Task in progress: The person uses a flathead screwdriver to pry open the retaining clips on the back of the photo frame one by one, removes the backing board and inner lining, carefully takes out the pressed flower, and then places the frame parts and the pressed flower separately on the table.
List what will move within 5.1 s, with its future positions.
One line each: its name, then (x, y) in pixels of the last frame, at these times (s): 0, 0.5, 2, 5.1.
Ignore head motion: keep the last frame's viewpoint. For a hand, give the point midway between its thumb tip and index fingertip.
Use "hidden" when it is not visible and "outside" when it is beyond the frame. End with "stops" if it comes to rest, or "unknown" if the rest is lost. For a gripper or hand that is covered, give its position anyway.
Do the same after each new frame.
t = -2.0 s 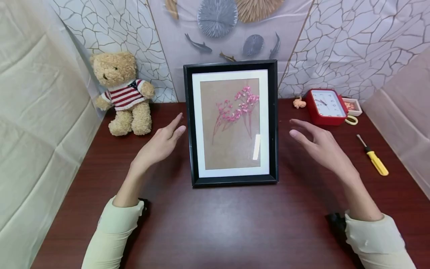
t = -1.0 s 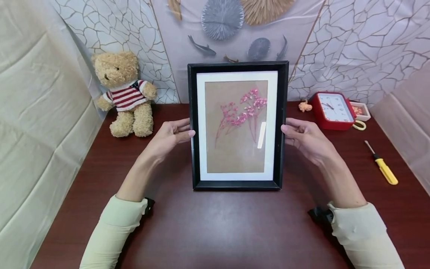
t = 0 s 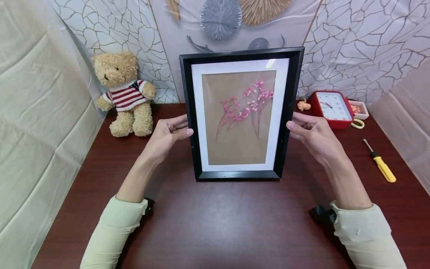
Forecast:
black photo frame with pressed flower: (239, 119) (238, 113) (242, 115) (240, 141)
right hand: (288, 117) (289, 118) (291, 119) (283, 137)

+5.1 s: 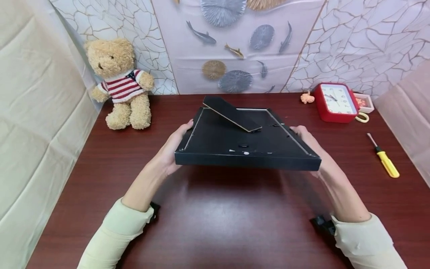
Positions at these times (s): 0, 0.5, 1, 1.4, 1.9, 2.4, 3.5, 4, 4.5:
black photo frame with pressed flower: (242, 136) (239, 142) (242, 144) (240, 147) stops
yellow-handled flathead screwdriver: (382, 155) (382, 155) (382, 155) (382, 155) (382, 155) (382, 155) (382, 155) (379, 150) (376, 145)
left hand: (200, 123) (199, 130) (203, 132) (203, 131) (204, 130) (207, 132) (209, 123) (211, 125) (210, 126)
right hand: (286, 132) (285, 130) (283, 130) (281, 135) (277, 134) (277, 135) unknown

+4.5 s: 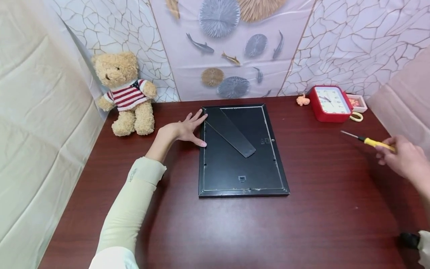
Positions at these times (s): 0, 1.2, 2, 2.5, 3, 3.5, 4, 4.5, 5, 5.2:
yellow-handled flathead screwdriver: (370, 142) (245, 124) (230, 123) (227, 125) (226, 124) (225, 124) (224, 124) (223, 122) stops
right hand: (381, 147) (258, 123) (243, 121) (239, 122) (238, 120) (235, 121) (234, 122) (232, 120) stops

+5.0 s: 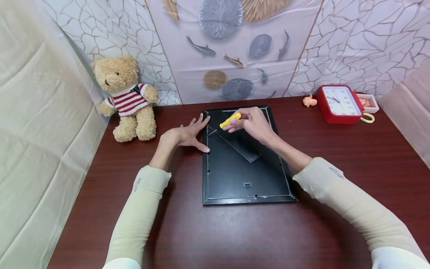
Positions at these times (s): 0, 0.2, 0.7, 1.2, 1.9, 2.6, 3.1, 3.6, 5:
yellow-handled flathead screwdriver: (225, 124) (228, 125) (222, 124) (218, 122) (210, 121) (209, 121) (219, 122) (216, 122) (251, 132)
right hand: (233, 121) (237, 121) (229, 121) (223, 120) (213, 120) (213, 120) (225, 120) (221, 123) (256, 131)

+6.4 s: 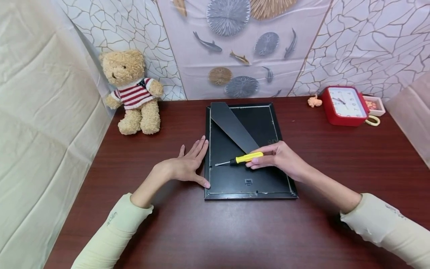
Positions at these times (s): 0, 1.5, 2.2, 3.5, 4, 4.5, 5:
yellow-handled flathead screwdriver: (240, 159) (232, 158) (226, 154) (215, 151) (293, 121) (306, 115) (290, 118)
left hand: (213, 161) (215, 162) (215, 161) (215, 161) (217, 172) (219, 185) (217, 182)
right hand: (253, 158) (243, 156) (232, 152) (218, 147) (298, 98) (283, 105) (272, 106)

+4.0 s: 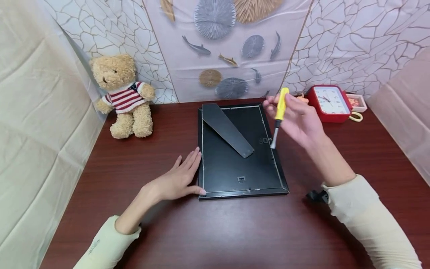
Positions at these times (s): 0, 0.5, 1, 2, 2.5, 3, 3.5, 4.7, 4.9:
black photo frame with pressed flower: (239, 149) (239, 149) (239, 150) (235, 151) (238, 152) (244, 155) (246, 158) stops
yellow-handled flathead screwdriver: (279, 118) (293, 114) (279, 117) (299, 129) (314, 141) (321, 149) (325, 166) (323, 182) (335, 171)
left hand: (209, 171) (212, 184) (210, 180) (198, 166) (197, 159) (199, 150) (201, 141) (203, 127) (204, 138)
right hand: (283, 96) (271, 104) (261, 106) (278, 116) (289, 126) (303, 148) (314, 170) (314, 189) (314, 171)

